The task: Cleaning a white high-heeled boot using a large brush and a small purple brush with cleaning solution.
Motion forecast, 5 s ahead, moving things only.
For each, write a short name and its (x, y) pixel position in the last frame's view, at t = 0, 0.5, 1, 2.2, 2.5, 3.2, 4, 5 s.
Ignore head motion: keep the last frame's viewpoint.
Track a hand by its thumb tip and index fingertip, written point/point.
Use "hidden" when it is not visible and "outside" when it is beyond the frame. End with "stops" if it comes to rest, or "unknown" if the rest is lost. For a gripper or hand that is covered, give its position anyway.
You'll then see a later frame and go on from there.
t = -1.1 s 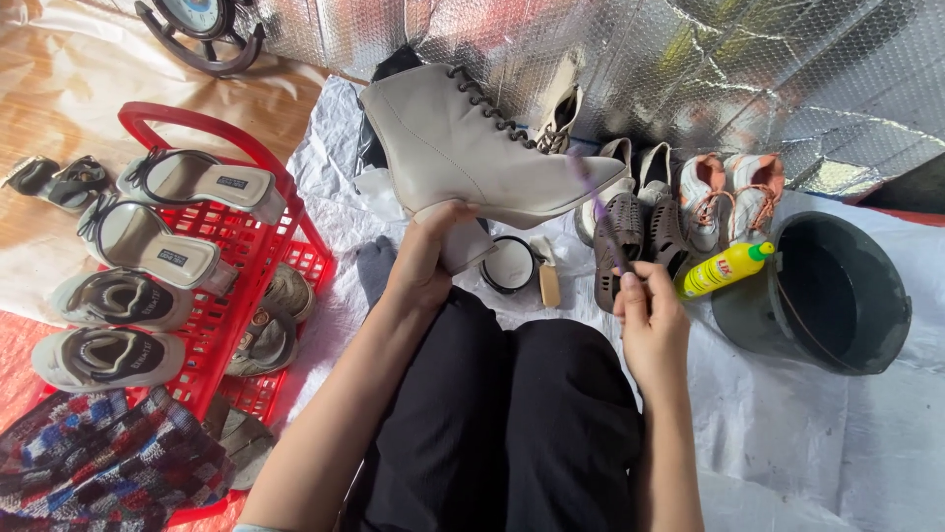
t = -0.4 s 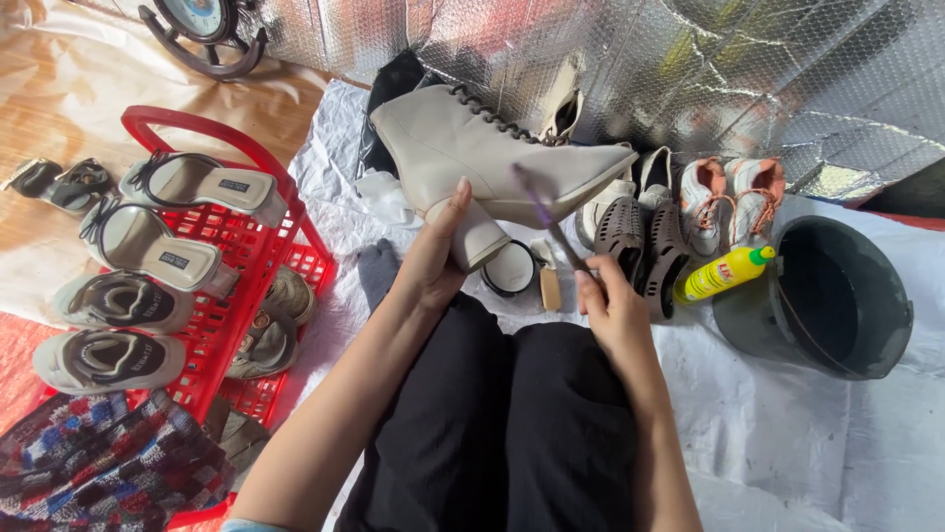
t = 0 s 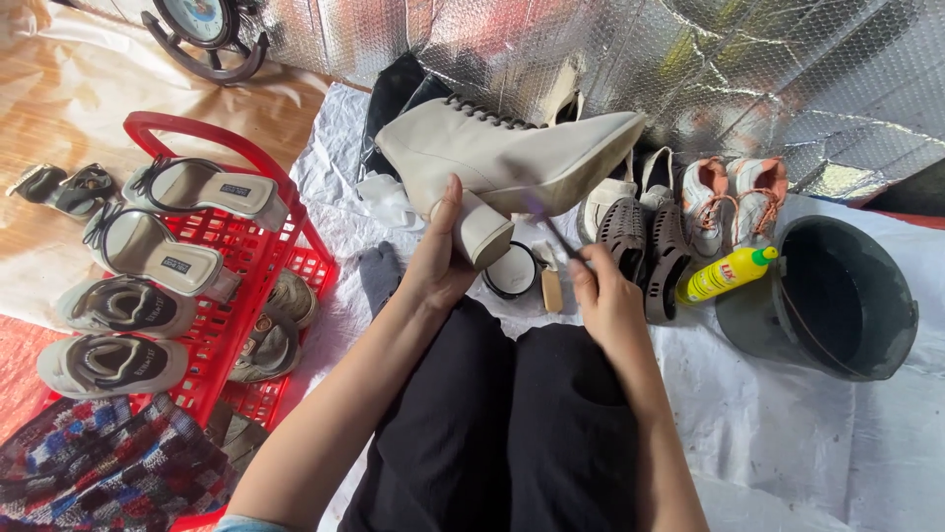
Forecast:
white high-heeled lace-up boot: (487, 160) (475, 153) (460, 154) (474, 148) (464, 152) (474, 154) (479, 157) (502, 164)
small purple toothbrush: (546, 223) (579, 199) (546, 220) (558, 228) (559, 235) (635, 235) (542, 245) (581, 218)
left hand: (457, 162)/(486, 185) (454, 170)/(474, 190) (464, 183)/(463, 192) (507, 198)/(481, 184) (497, 194)/(470, 185) (501, 200)/(478, 194) (499, 199)/(478, 195) (513, 225)/(495, 196)
right hand: (571, 263)/(574, 265) (582, 263)/(579, 270) (579, 268)/(574, 284) (584, 285)/(570, 296) (598, 285)/(581, 295) (653, 286)/(629, 291) (589, 294)/(579, 291) (602, 280)/(587, 298)

